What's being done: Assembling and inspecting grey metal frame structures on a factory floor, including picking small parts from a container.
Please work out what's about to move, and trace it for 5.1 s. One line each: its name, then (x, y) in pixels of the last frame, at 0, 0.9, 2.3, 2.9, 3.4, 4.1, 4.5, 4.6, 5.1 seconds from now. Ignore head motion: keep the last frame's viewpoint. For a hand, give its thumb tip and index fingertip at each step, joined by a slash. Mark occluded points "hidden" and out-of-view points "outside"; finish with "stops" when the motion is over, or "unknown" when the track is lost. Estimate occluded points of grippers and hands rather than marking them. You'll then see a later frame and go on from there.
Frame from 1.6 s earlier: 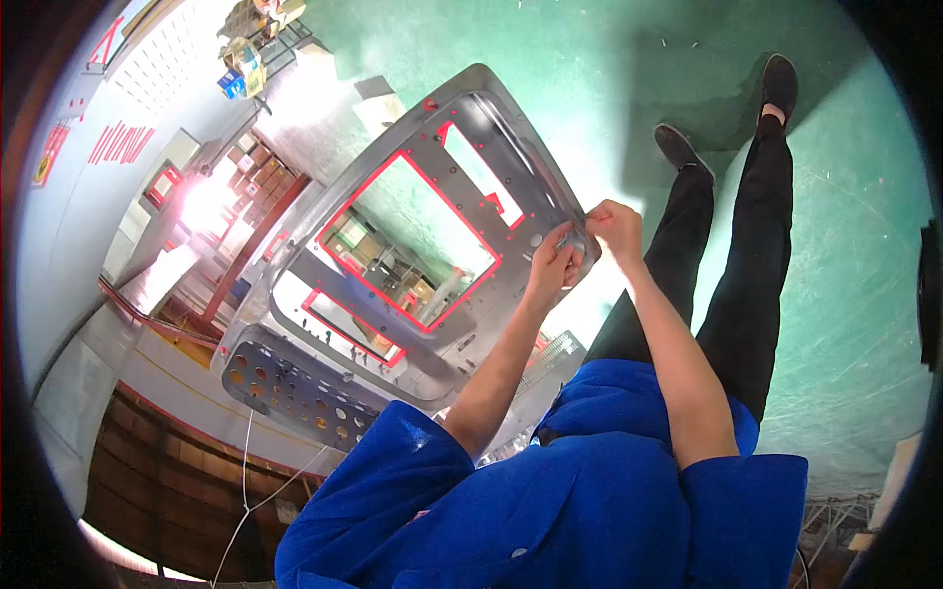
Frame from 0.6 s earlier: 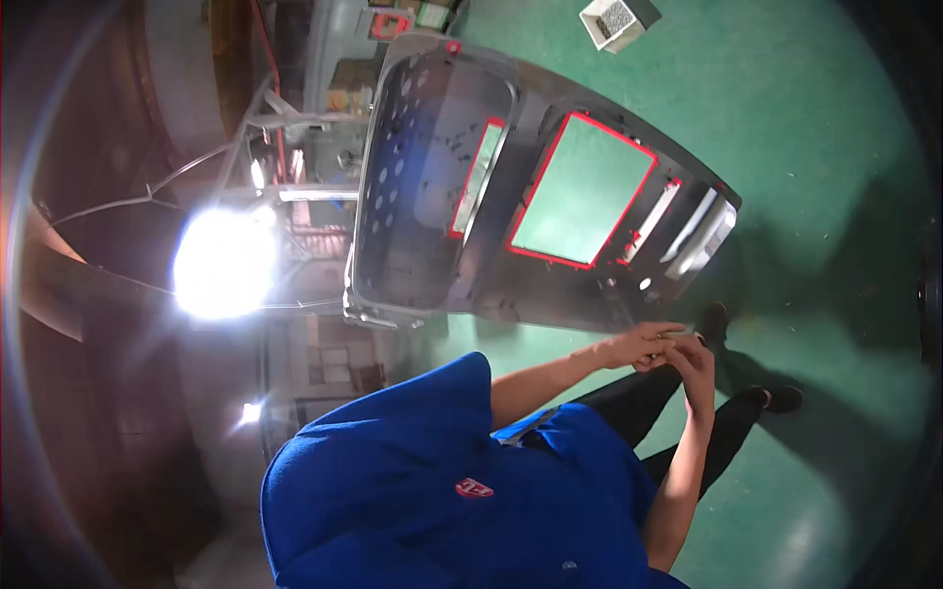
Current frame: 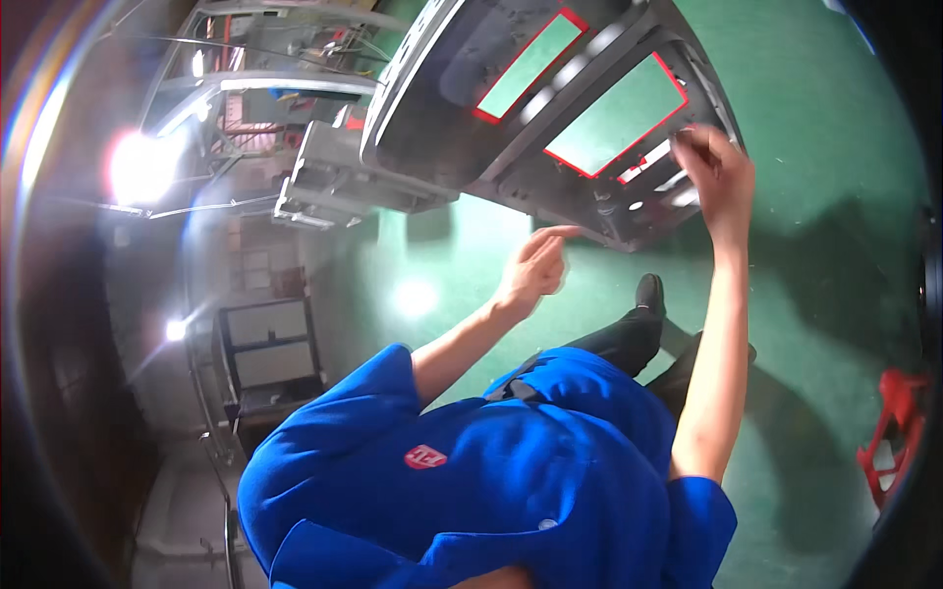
grey metal frame with red-edged openings: (553, 118) (534, 120) (543, 111) (546, 107) (576, 73) stops
handful of small metal screws: hidden hidden hidden hidden (559, 261) (785, 267) (854, 280) (869, 275) (879, 146)
left hand: (559, 238)/(576, 232) (467, 210)/(463, 180) (482, 226)/(472, 197) (478, 223)/(466, 198) (576, 238)/(591, 227) (804, 240)/(814, 246) (874, 261)/(878, 267) (888, 259)/(892, 261) unknown
right hand: (681, 147)/(680, 140) (637, 48)/(646, 37) (606, 19)/(609, 8) (574, 20)/(579, 14) (602, 147)/(604, 146) (805, 277)/(811, 263) (893, 320)/(897, 317) (907, 341)/(908, 339) unknown

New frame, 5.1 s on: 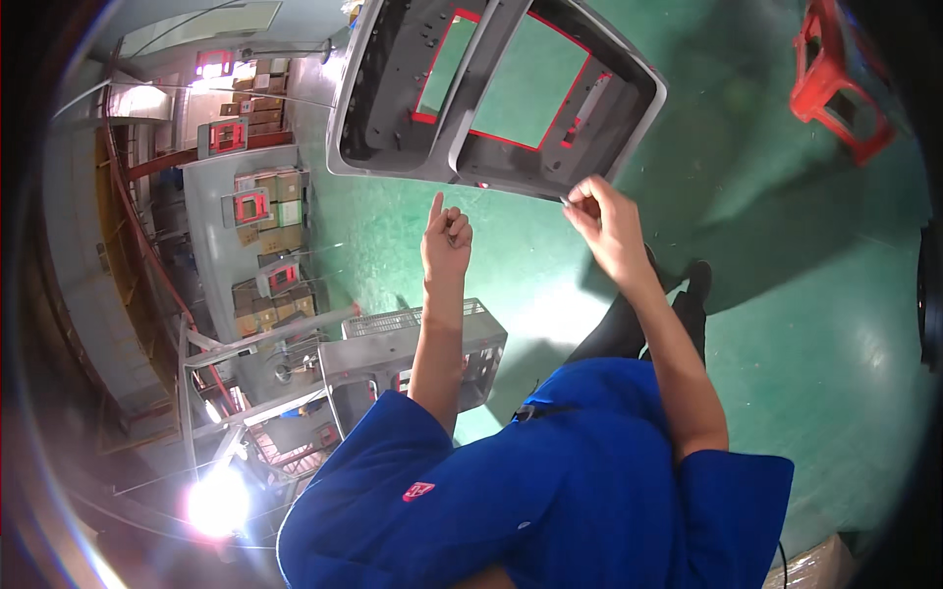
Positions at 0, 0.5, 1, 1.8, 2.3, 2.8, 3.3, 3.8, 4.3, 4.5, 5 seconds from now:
grey metal frame with red-edged openings: (494, 96) (470, 79) (504, 63) (463, 60) (409, 89) (379, 126) (367, 146) (420, 124) (435, 103) (444, 107) (443, 112)
small metal screw: (564, 202) (602, 206) (650, 164) (742, 209) hidden hidden hidden (775, 213) (793, 206) (800, 203) (816, 196)
left hand: (446, 214)/(443, 194) (453, 218)/(449, 199) (453, 213)/(446, 196) (473, 205)/(464, 194) (489, 196)/(469, 188) (510, 164)/(485, 171) (509, 159)/(493, 161) (480, 216)/(464, 218) (460, 216)/(450, 214) (465, 217)/(455, 221) (470, 216)/(455, 208)
right hand: (568, 210)/(576, 200) (606, 207)/(608, 203) (655, 164)/(658, 160) (744, 199)/(747, 205) (768, 195)/(772, 200) (791, 192)/(795, 194) (774, 179)/(777, 180) (778, 211)/(776, 207) (799, 217)/(798, 217) (805, 207)/(804, 207) (820, 192)/(818, 192)

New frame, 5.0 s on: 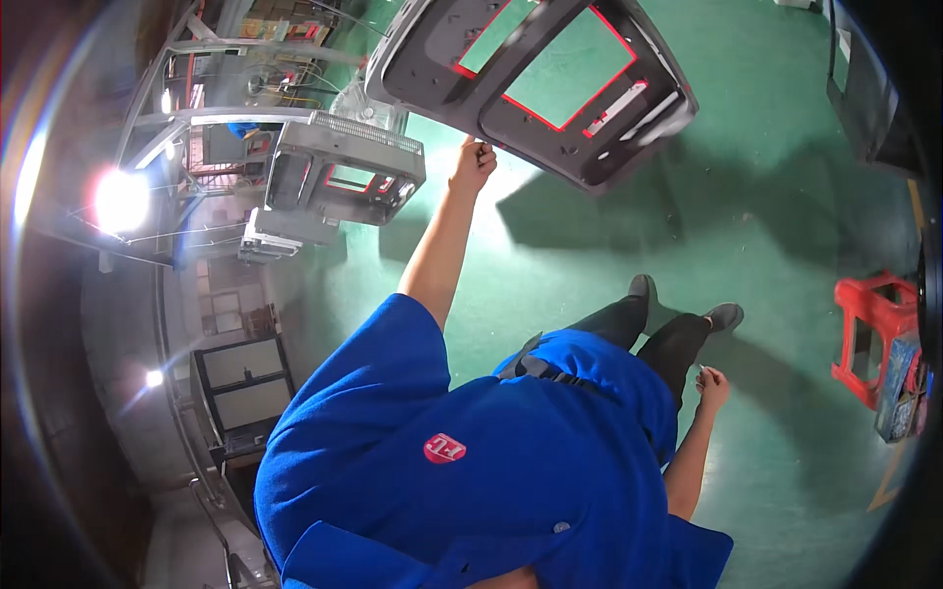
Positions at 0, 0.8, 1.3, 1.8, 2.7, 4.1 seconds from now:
grey metal frame with red-edged openings: (530, 81) (537, 80) (542, 61) (553, 41) (538, 46) (538, 46)
small metal screw: (701, 368) (731, 372) (746, 362) (769, 362) (844, 304) (846, 166)
left hand: (484, 145)/(480, 129) (484, 151)/(474, 134) (487, 151)/(478, 135) (498, 156)/(489, 143) (825, 149)/(831, 162) (824, 21)/outside
right hand: (706, 371)/(706, 368) (735, 372)/(734, 370) (747, 362)/(746, 363) (770, 362)/(769, 364) (848, 314)/(845, 312) (850, 168)/(847, 169)

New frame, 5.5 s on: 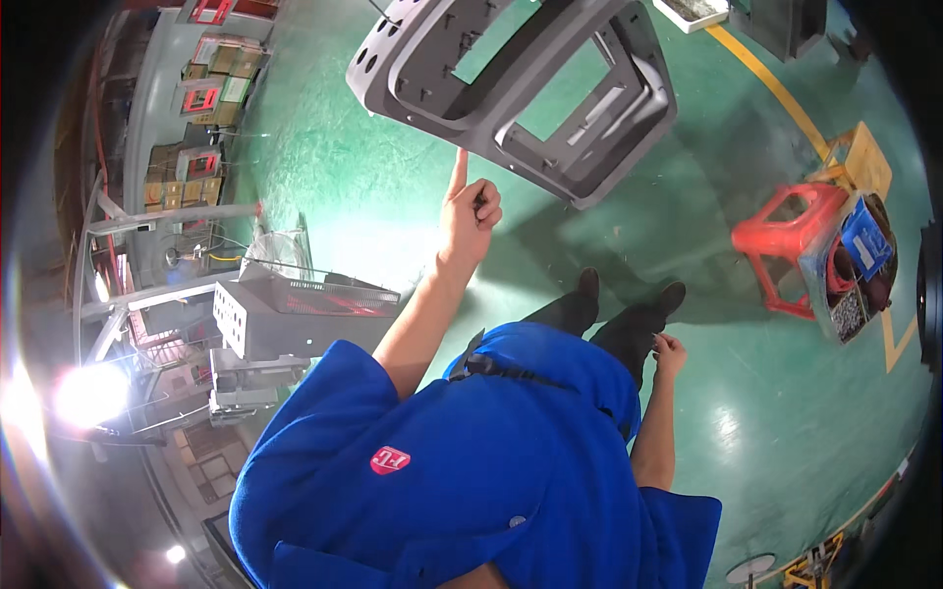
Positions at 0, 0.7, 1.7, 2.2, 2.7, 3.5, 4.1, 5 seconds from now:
plain grey metal frame: (516, 88) (510, 116) (495, 129) (486, 135) (477, 143) (461, 149) (429, 138) (384, 208)
left hand: (485, 188)/(465, 151) (474, 202)/(446, 170) (441, 235)/(417, 210) (440, 238)/(414, 217) (445, 241)/(422, 218) (454, 243)/(433, 219) (456, 253)/(433, 232) (604, 121)/(606, 109)
right hand: (658, 338)/(659, 337) (698, 372)/(695, 375) (732, 373)/(732, 370) (737, 376)/(737, 373) (748, 361)/(747, 357) (737, 362)/(736, 363) (735, 360)/(735, 360) (744, 359)/(745, 357)

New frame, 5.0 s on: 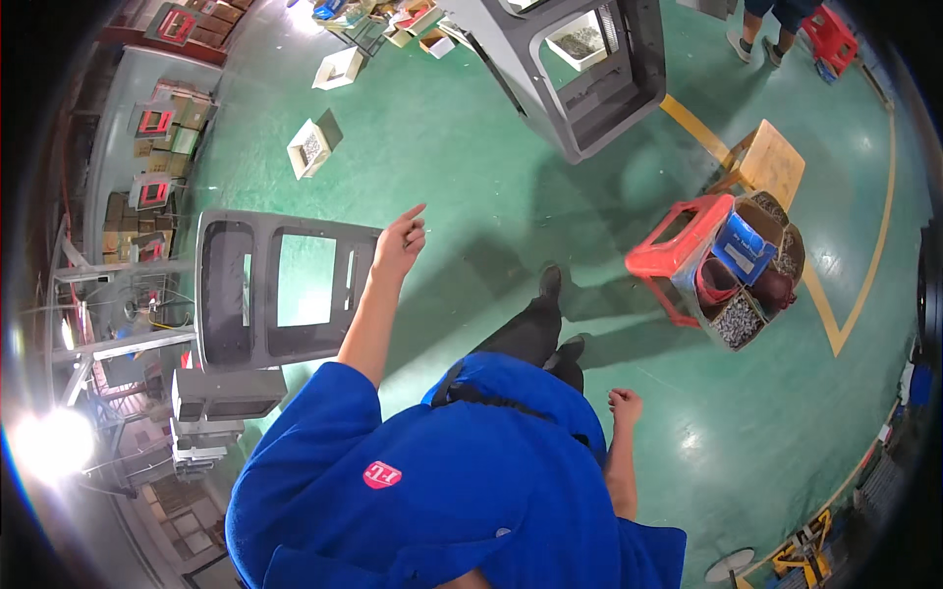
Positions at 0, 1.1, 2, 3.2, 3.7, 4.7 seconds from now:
plain grey metal frame: (567, 66) (567, 66) (476, 91) (481, 95) (451, 88) (437, 183)
small metal screw: hidden (646, 177) hidden (613, 65) (568, 27) hidden
left hand: (412, 221)/(421, 205) (616, 163)/(624, 177) (581, 183)/(571, 170) (482, 187)/(465, 179) (483, 190)/(480, 186) (588, 140)/(594, 142)
right hand: (612, 394)/(613, 391) (648, 188)/(650, 173) (807, 296)/(804, 293) (615, 65)/(617, 61) (571, 35)/(566, 25) (763, 150)/(766, 160)

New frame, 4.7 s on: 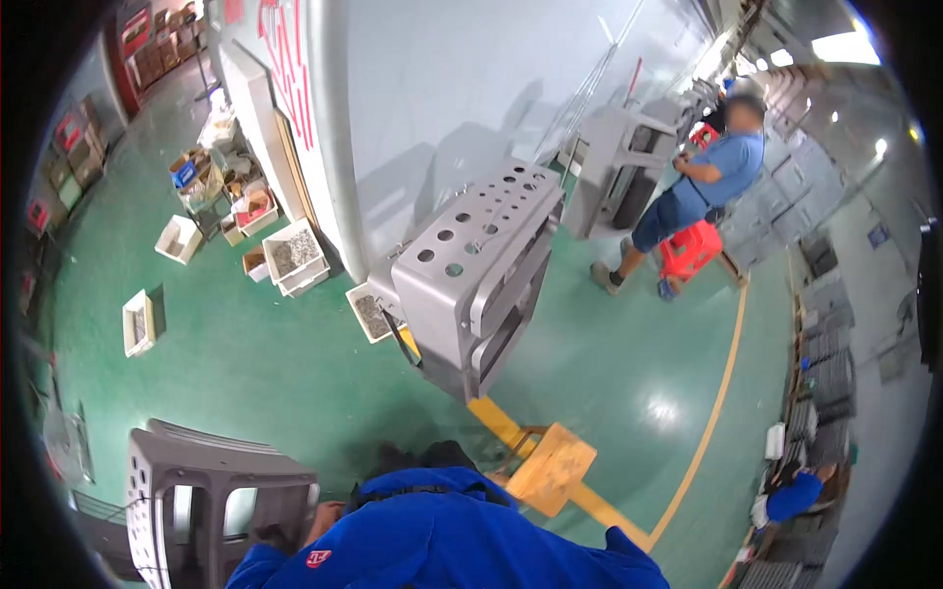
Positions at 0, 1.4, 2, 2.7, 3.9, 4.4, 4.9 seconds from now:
plain grey metal frame: (221, 501) hidden (185, 471) (185, 471) hidden hidden hidden
plain grey metal frame: (471, 280) (459, 304) (482, 300) (474, 321) (477, 336) (484, 359) (471, 363)
left hand: (335, 506)/(342, 504) (447, 410)/(453, 411) (492, 424)/(482, 414) (521, 494)/(516, 487) (509, 527)/(503, 533) stops
right hand: (520, 499)/(524, 502) (500, 369)/(495, 361) (491, 364)/(489, 356) (486, 366)/(484, 358) (491, 384)/(487, 377) (490, 412)/(482, 403) (490, 407)/(484, 400)

